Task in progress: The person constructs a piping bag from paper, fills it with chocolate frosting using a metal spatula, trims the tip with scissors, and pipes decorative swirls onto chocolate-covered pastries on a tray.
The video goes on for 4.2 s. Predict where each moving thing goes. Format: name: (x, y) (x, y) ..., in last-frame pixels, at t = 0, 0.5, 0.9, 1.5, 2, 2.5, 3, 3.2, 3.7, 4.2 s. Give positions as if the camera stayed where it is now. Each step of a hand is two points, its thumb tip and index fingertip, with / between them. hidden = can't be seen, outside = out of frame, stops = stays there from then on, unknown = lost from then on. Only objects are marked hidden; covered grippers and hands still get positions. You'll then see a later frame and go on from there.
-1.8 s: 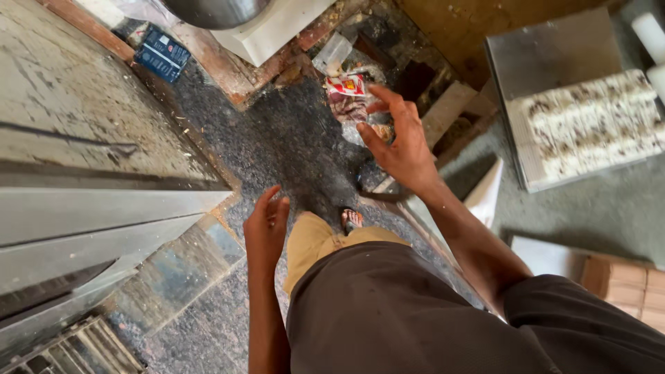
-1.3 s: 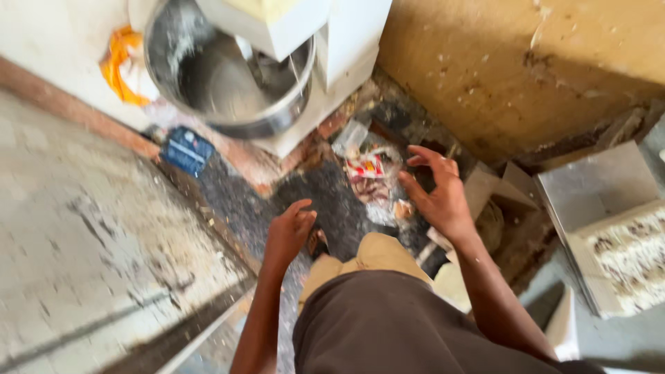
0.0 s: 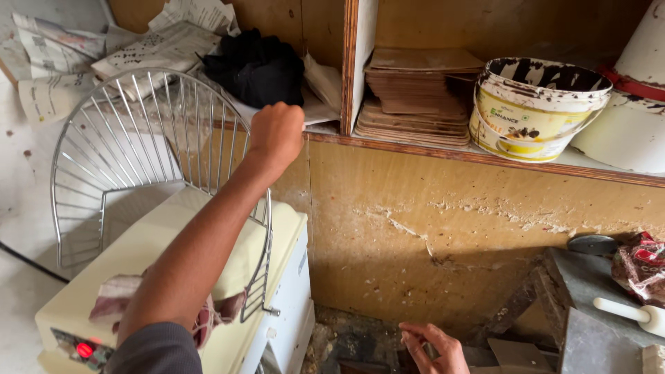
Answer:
white paper sheet (piping cone): hidden (326, 108) (313, 107) (315, 106) (314, 100) (285, 134) (311, 368) outside outside outside
left hand: (291, 128)/(293, 128) (314, 117)/(306, 107) (303, 116)/(301, 103) (302, 110)/(299, 104) (301, 113)/(292, 104) (262, 168)/(253, 167) outside outside outside outside
right hand: (410, 337)/(407, 326) (387, 331)/(384, 322) (373, 334)/(371, 322) (320, 210)/(319, 187) (296, 153)/(304, 118) (303, 182)/(302, 159) outside outside outside outside

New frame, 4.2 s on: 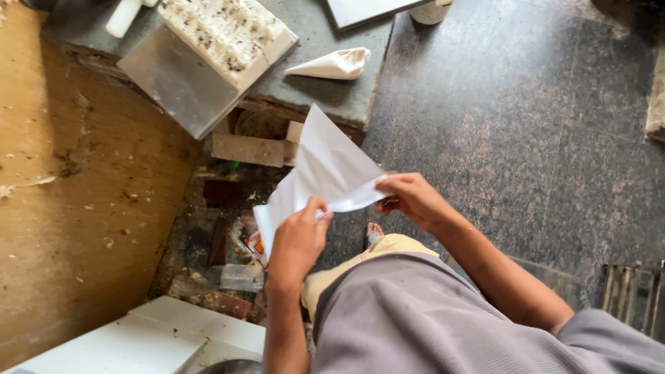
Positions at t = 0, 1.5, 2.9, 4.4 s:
white paper sheet (piping cone): (320, 179) outside outside outside
left hand: (325, 212)/(319, 212) outside outside outside
right hand: (382, 183)/(374, 191) outside outside outside

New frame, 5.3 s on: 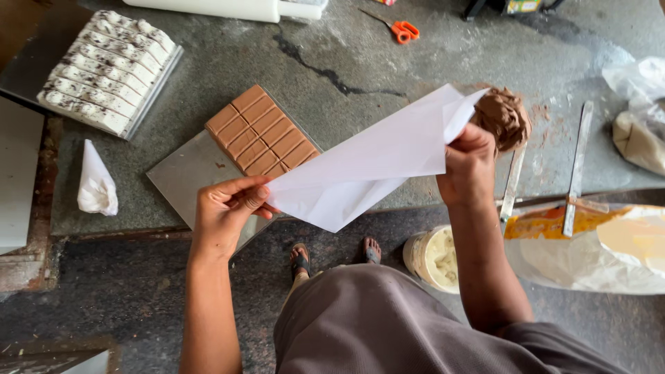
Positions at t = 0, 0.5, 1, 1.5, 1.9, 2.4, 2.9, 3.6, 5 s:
white paper sheet (piping cone): (372, 158) (369, 179) (378, 175) (347, 148) (365, 161) (376, 197) (379, 206) (417, 189) (448, 169)
metal spatula with green handle: (511, 185) (511, 185) (511, 185) (511, 185) (511, 185) (511, 185) (511, 185) (498, 195) (505, 180)
lump of chocolate frosting: (503, 116) (503, 116) (503, 116) (503, 116) (503, 116) (503, 116) (503, 116) (503, 116) (511, 139)
left hand: (266, 190)/(270, 179) (269, 191)/(272, 177) (307, 221)/(300, 200) (343, 205)/(346, 215) (298, 202)/(295, 189) (342, 230)/(329, 208) (355, 243)/(350, 225) (399, 216)/(394, 197) (434, 198)/(421, 186)
right hand: (433, 142)/(437, 125) (406, 179)/(395, 161) (388, 184)/(381, 161) (365, 194)/(352, 180) (446, 132)/(434, 134) (405, 196)/(390, 178) (436, 188)/(419, 172) (494, 204)/(517, 202) (515, 190)/(522, 175)

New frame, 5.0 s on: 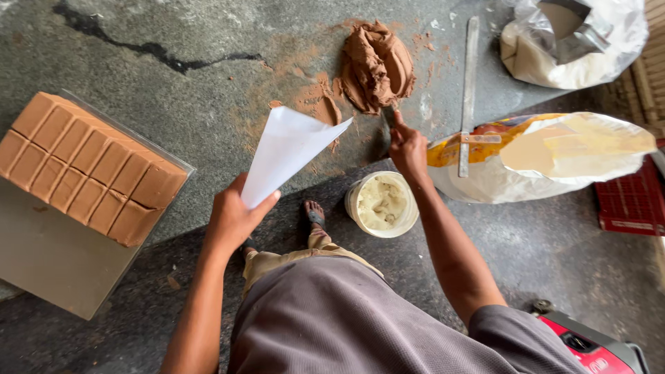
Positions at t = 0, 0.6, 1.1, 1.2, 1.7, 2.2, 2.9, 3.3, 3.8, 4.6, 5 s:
white paper sheet (piping cone): (286, 149) (247, 132) (190, 170) (187, 176) (189, 169) (199, 199) (226, 241) (202, 248) (251, 253) (295, 228) (241, 212)
metal spatula with green handle: (390, 114) (385, 147) (378, 138) (364, 146) (308, 193) (387, 134) (323, 185) (350, 224) (266, 263) (428, 92) (389, 102)
lump of chocolate frosting: (376, 68) (363, 89) (351, 98) (347, 99) (281, 150) (347, 117) (291, 137) (287, 214) (256, 265) (326, 177) (239, 202)
left hand: (274, 194)/(261, 180) (241, 187)/(225, 167) (192, 218)/(176, 211) (189, 223)/(175, 216) (182, 222)/(166, 209) (192, 245)/(175, 236) (184, 275)/(172, 255) (156, 279)/(148, 261) (245, 294)/(233, 260) (297, 284)/(277, 236) (266, 279)/(226, 204)
right hand: (393, 130)/(397, 110) (394, 172)/(391, 155) (383, 164)/(388, 143) (369, 162)/(367, 154) (320, 204)/(316, 186) (401, 172)/(401, 150) (333, 190)/(332, 170) (377, 222)/(350, 203) (298, 255)/(265, 250) (425, 112)/(390, 101) (457, 97)/(448, 75)

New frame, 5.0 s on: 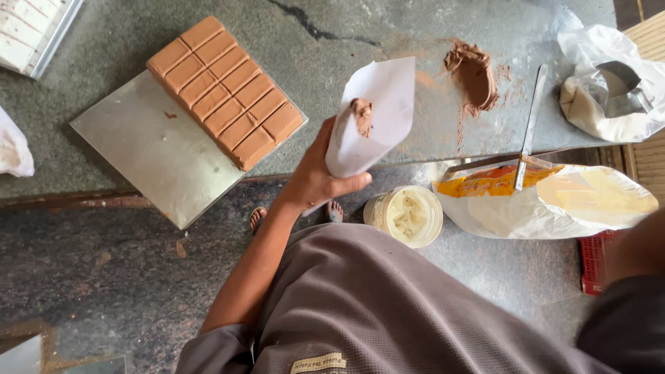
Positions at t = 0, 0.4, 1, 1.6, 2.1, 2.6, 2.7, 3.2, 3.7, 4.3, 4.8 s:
white paper sheet (piping cone): (369, 119) (346, 116) (387, 122) (365, 126) (372, 123) (381, 130) (386, 131) (411, 126) (405, 136) (402, 137) (396, 135)
metal spatula with green handle: (476, 100) (438, 111) (443, 114) (450, 118) stops
lump of chocolate frosting: (362, 116) (370, 87) (415, 87) hidden hidden hidden hidden hidden hidden hidden hidden
left hand: (369, 183)/(349, 115) (353, 160)/(356, 141) (389, 171)/(402, 131) (384, 147)/(378, 76) (387, 160)/(375, 91) (390, 162)/(389, 103) (392, 159)/(402, 99) (401, 176)/(387, 91) (403, 189)/(405, 157) (402, 185)/(399, 153) (395, 173)/(389, 127)
right hand: (519, 120)/(516, 102) (434, 130)/(440, 121) (452, 122)/(433, 79) (460, 98)/(428, 97) (398, 138)/(404, 121) (384, 146)/(387, 133) (383, 139)/(390, 136) (448, 107)/(446, 95) (453, 90)/(404, 82) (438, 98)/(412, 86) (434, 92)/(404, 96)

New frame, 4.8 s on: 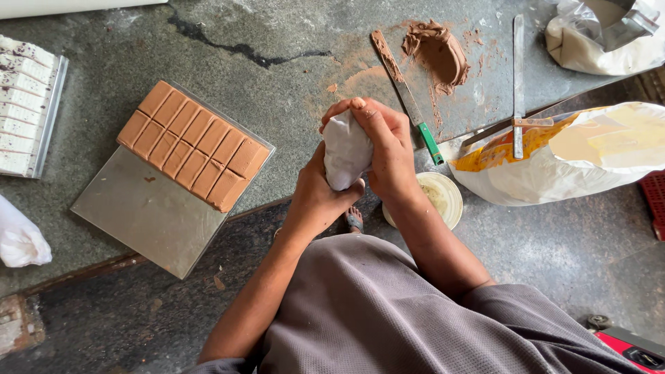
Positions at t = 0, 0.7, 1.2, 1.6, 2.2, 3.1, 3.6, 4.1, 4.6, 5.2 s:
white paper sheet (piping cone): (346, 152) (356, 162) (369, 178) (350, 182) (328, 166) (284, 182) (256, 194) (226, 207) (270, 184) hidden
left hand: (362, 185)/(344, 140) (367, 193)/(353, 156) (382, 203)/(372, 174) (377, 210)/(370, 194) (337, 186)/(328, 162) (256, 199)/(280, 152) (225, 221)/(252, 160) (255, 228)/(223, 188) (298, 206)/(266, 176) (278, 189)/(268, 167)
right hand: (360, 103)/(334, 115) (372, 124)/(337, 104) (385, 131)/(379, 151) (387, 128)/(374, 116) unknown

